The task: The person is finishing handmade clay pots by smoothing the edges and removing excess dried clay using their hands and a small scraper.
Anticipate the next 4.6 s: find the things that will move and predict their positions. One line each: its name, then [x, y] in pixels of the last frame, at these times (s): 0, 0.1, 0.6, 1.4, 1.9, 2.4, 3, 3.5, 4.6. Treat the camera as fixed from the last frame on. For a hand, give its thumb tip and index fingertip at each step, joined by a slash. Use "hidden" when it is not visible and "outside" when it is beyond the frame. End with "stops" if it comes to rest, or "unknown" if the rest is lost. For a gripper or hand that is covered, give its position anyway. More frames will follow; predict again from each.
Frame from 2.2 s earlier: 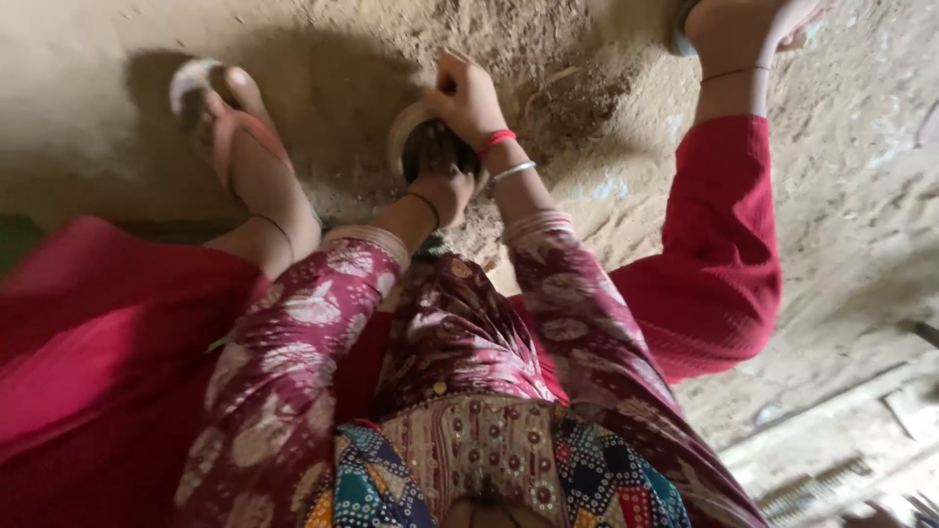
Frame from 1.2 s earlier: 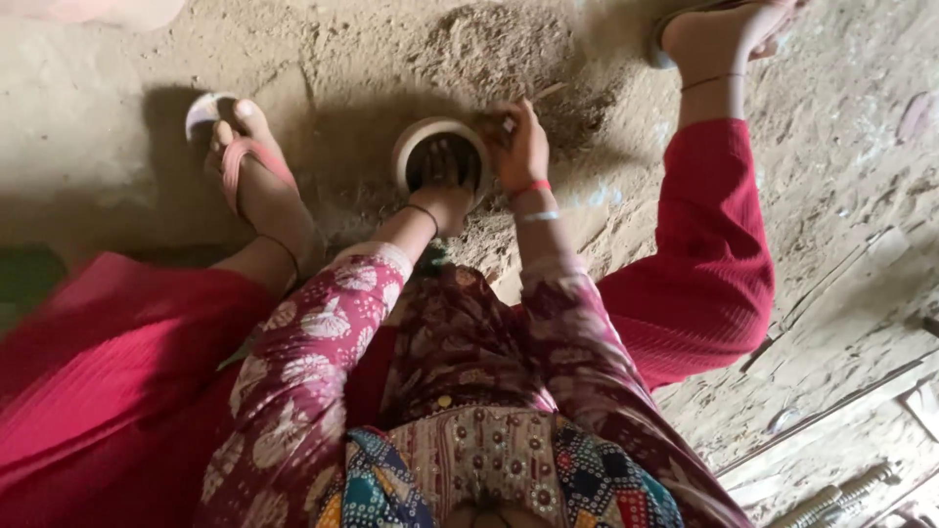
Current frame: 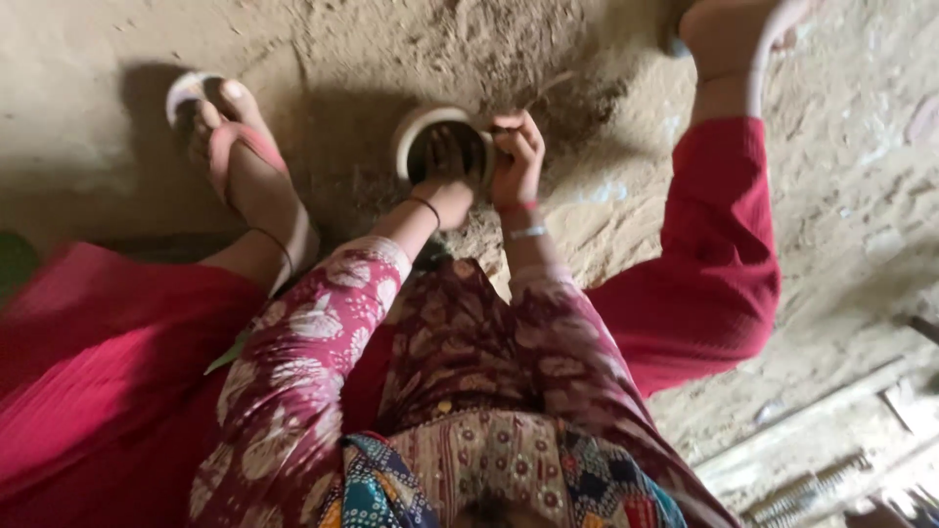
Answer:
small clay pot: [443, 151] [449, 146] [446, 136] [467, 145] [456, 143] [442, 135] [501, 238] [508, 240] [497, 228]
ring-shaped scraper: hidden hidden hidden hidden hidden hidden hidden [553, 178] [522, 260]
left hand: [465, 199]/[480, 135] [463, 198]/[482, 136] [471, 197]/[492, 172] [465, 182]/[463, 153] [466, 211]/[476, 191] [466, 176]/[467, 175] [482, 239]/[470, 239] [505, 243]/[486, 247] [507, 228]/[488, 258]
right hand: [509, 131]/[503, 127] [512, 131]/[504, 121] [459, 88]/[446, 80] [367, 166]/[343, 131] [482, 137]/[475, 103] [522, 190]/[516, 172] [541, 190]/[521, 144] [567, 186]/[562, 132] [478, 266]/[521, 231]

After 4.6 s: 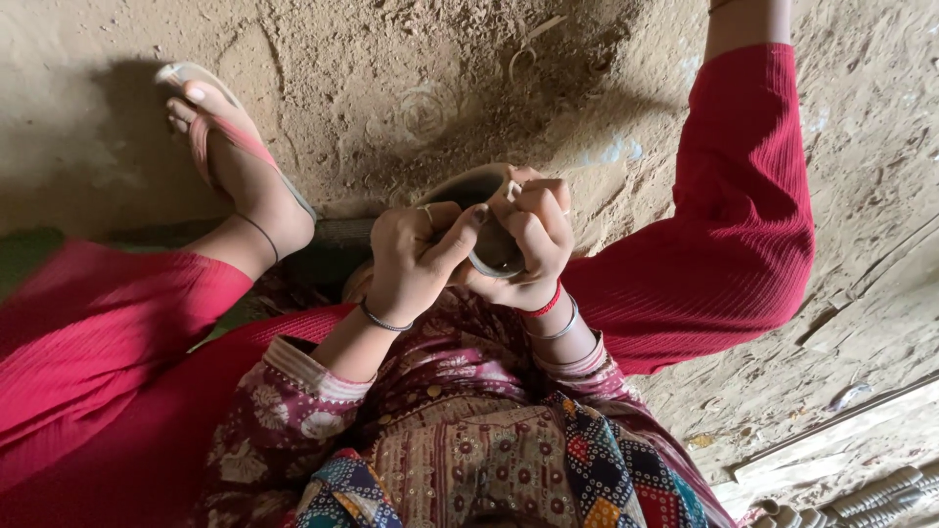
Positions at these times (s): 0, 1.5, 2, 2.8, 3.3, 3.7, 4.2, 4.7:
small clay pot: [469, 210] [469, 207] [469, 205] [505, 198] [450, 193] [440, 182] [445, 187] [451, 200]
ring-shaped scraper: [497, 243] [499, 242] [503, 240] [585, 153] [519, 209] [489, 230] [498, 255] [513, 236]
left hand: [479, 210]/[464, 243] [481, 213]/[479, 244] [487, 216]/[464, 252] [504, 224]/[480, 230] [451, 186]/[427, 241] [442, 181]/[425, 229] [379, 160]/[389, 225] [418, 191]/[407, 156]
right hand: [451, 252]/[494, 212] [457, 259]/[493, 200] [461, 255]/[494, 204] [597, 165]/[590, 102] [508, 234]/[526, 154] [449, 253]/[488, 181] [465, 263]/[501, 208] [492, 232]/[507, 192]

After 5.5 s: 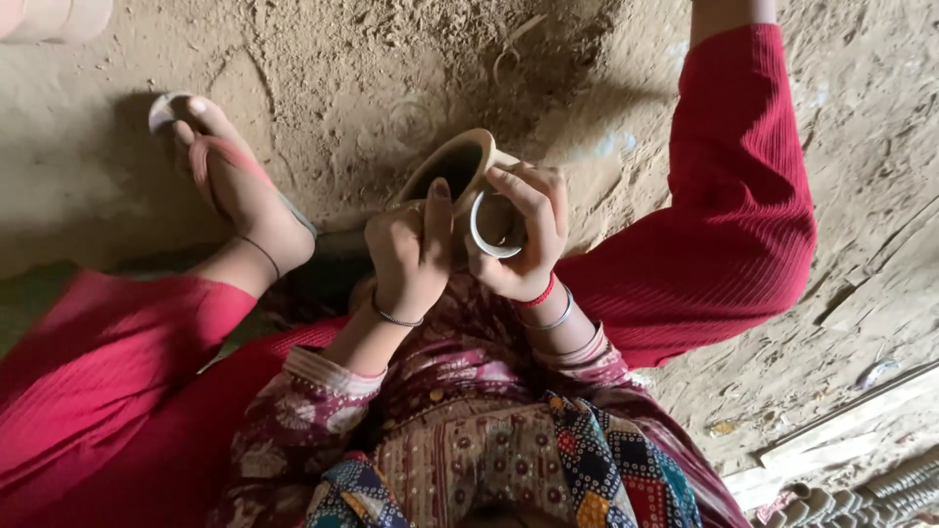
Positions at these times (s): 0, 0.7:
ring-shaped scraper: [499, 223] [496, 247]
left hand: [441, 190]/[440, 233] [377, 187]/[373, 173]
right hand: [470, 242]/[501, 172] [469, 271]/[500, 202]

